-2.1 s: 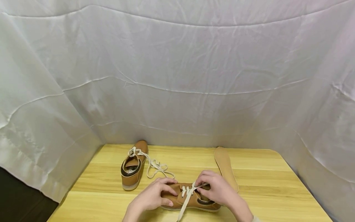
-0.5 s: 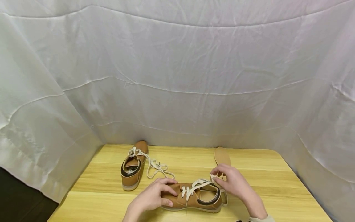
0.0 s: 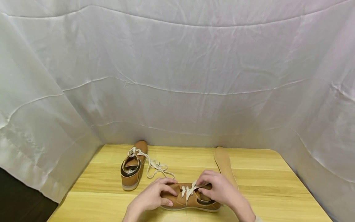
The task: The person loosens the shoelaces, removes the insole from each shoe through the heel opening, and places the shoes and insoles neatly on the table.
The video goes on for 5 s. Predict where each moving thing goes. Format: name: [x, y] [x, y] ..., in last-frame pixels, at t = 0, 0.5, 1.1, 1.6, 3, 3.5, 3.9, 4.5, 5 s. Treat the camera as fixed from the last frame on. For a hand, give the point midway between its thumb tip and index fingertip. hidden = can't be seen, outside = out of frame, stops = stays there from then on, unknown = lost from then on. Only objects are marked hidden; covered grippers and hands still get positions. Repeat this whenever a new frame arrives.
brown leather shoe: [189, 198] [188, 198] [188, 198] [189, 197] [189, 197] [191, 197] [196, 198] [196, 192] [195, 192]
cream shoelace: [192, 189] [192, 188] [200, 182] [208, 176] [202, 181] stops
left hand: [177, 200] [177, 200] [176, 199] [177, 199] [189, 195] [191, 196] [193, 194] [191, 187] [192, 187]
right hand: [199, 188] [199, 187] [211, 176] [208, 159] [208, 183] [211, 187] [215, 192] [207, 198] [199, 189]

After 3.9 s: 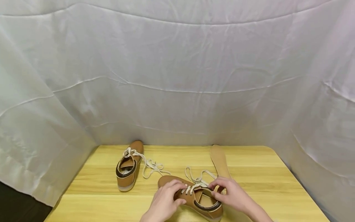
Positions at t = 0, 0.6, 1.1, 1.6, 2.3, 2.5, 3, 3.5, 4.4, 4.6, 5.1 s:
brown leather shoe: [191, 197] [192, 192] [191, 191] [191, 191] [190, 189] [190, 188] [189, 190] [189, 190] [189, 191] [190, 191] [188, 194]
cream shoelace: [199, 183] [199, 183] [199, 183] [193, 180] [191, 177] [192, 174] [191, 175] stops
left hand: [188, 194] [187, 186] [187, 186] [185, 187] [174, 185] [173, 184] [177, 187] [180, 177] [189, 165] [188, 166] [177, 171]
right hand: [211, 191] [202, 197] [195, 188] [197, 189] [207, 183] [208, 182] [201, 186] [200, 191] [191, 211] [192, 211] [200, 210]

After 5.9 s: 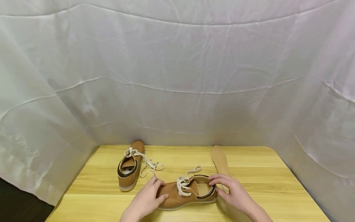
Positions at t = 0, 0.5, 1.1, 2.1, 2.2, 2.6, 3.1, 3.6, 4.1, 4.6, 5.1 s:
left hand: [169, 190] [177, 191] stops
right hand: [213, 188] [206, 180] [200, 180] [200, 184] [201, 184] [200, 184] [200, 184] [199, 182] [197, 179] [195, 178] [198, 178]

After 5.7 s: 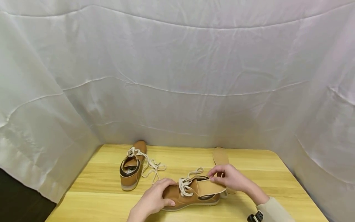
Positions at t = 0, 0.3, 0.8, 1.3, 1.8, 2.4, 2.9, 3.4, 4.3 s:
tan insole: [205, 188] [205, 188] [201, 189] [201, 188] [201, 189] [203, 188] [206, 188] [209, 187] [218, 186]
right hand: [210, 179] [209, 182] [205, 194] [207, 194] [208, 194] [212, 193] [217, 192] [224, 191] [238, 193]

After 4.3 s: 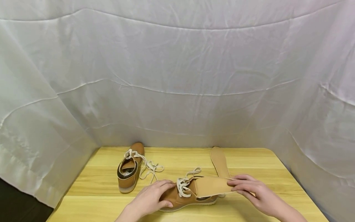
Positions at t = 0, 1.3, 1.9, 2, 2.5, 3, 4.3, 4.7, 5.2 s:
tan insole: [215, 186] [235, 172] [244, 162] [245, 163] [245, 165] [242, 165] [240, 169] stops
left hand: [177, 194] [176, 194] [176, 194] [176, 194] [176, 194] [176, 194] [177, 190] [183, 185] [191, 192]
right hand: [235, 192] [256, 186] [258, 173] [258, 172] [256, 173] [246, 176] [238, 166] [213, 168] [200, 177]

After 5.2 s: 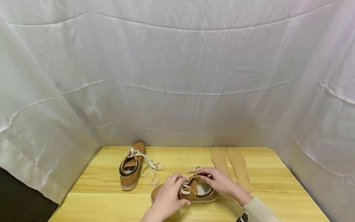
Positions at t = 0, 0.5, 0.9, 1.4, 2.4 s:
brown leather shoe: [186, 192] [187, 191] [187, 189] [180, 188] [162, 168]
left hand: [191, 189] [188, 188] [178, 181] [174, 185] [156, 161]
right hand: [200, 175] [203, 179] [202, 185] [189, 186] [169, 166]

